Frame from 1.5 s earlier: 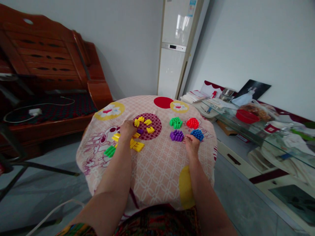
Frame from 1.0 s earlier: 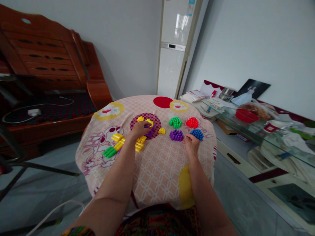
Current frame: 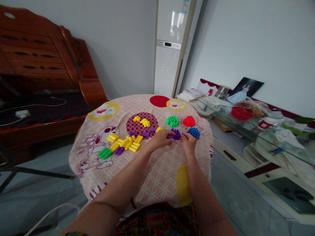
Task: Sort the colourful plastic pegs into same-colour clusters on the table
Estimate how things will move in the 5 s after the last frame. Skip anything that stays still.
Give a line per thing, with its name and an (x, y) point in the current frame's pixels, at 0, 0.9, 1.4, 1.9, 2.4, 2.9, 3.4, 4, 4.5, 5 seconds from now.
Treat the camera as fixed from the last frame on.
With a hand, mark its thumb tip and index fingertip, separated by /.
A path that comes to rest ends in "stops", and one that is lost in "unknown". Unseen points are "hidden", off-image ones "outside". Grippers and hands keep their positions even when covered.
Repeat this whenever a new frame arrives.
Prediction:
purple peg block: (153, 129) (153, 129) (153, 129) (155, 128) (168, 135) (169, 135) hidden hidden hidden hidden
purple peg block: (146, 134) (146, 134) (146, 134) (146, 134) (146, 134) (149, 132) (152, 130) (167, 134) (167, 135) hidden
purple peg block: (132, 134) (132, 134) (132, 134) (132, 134) (132, 134) (132, 134) (132, 134) (132, 134) (146, 129) (158, 124)
left hand: (171, 141)/(175, 137) (174, 140)/(176, 140) (166, 131)/(168, 129) (157, 130)/(157, 128) (168, 140)/(168, 137) (156, 131)/(155, 130) (153, 133)/(152, 131) (166, 131)/(166, 133) (136, 134)/(134, 131) (158, 125)/(160, 123)

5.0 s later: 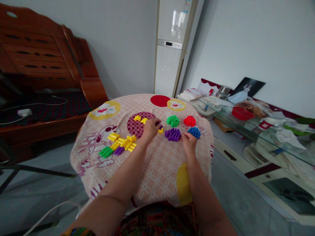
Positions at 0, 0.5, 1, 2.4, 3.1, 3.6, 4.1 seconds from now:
purple peg block: (158, 124) (169, 129) (169, 131) hidden hidden hidden hidden
purple peg block: (119, 151) (119, 151) hidden (170, 136) (172, 136) (172, 137) hidden
left hand: (159, 125)/(161, 123) (168, 127)/(172, 127) (139, 124)/(140, 122) (169, 140)/(171, 139) (173, 139)/(173, 136) (161, 132)/(162, 126) (153, 117)/(151, 118)

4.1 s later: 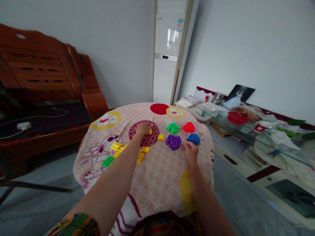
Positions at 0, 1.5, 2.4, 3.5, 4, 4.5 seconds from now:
small yellow peg block: (161, 137) (185, 150) (190, 153) (191, 156) stops
yellow peg block: (150, 131) (152, 151) (183, 157) (189, 157) stops
left hand: (154, 125)/(152, 125) (150, 138)/(152, 138) (184, 159)/(186, 157) (186, 158)/(188, 156) (183, 157)/(187, 149) (157, 146)/(155, 143)
right hand: (186, 144)/(183, 143) (184, 153)/(185, 149) (189, 155)/(189, 152) (196, 153)/(190, 156) stops

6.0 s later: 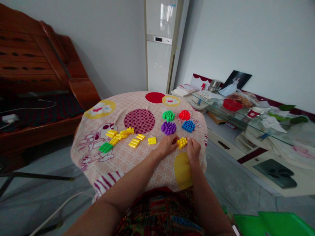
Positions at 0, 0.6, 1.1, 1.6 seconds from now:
flat yellow peg block: (152, 140) (154, 140) (174, 145) (178, 144)
left hand: (176, 145)/(180, 142) (154, 143)/(154, 138) (173, 148)/(174, 144) (178, 150)/(179, 141)

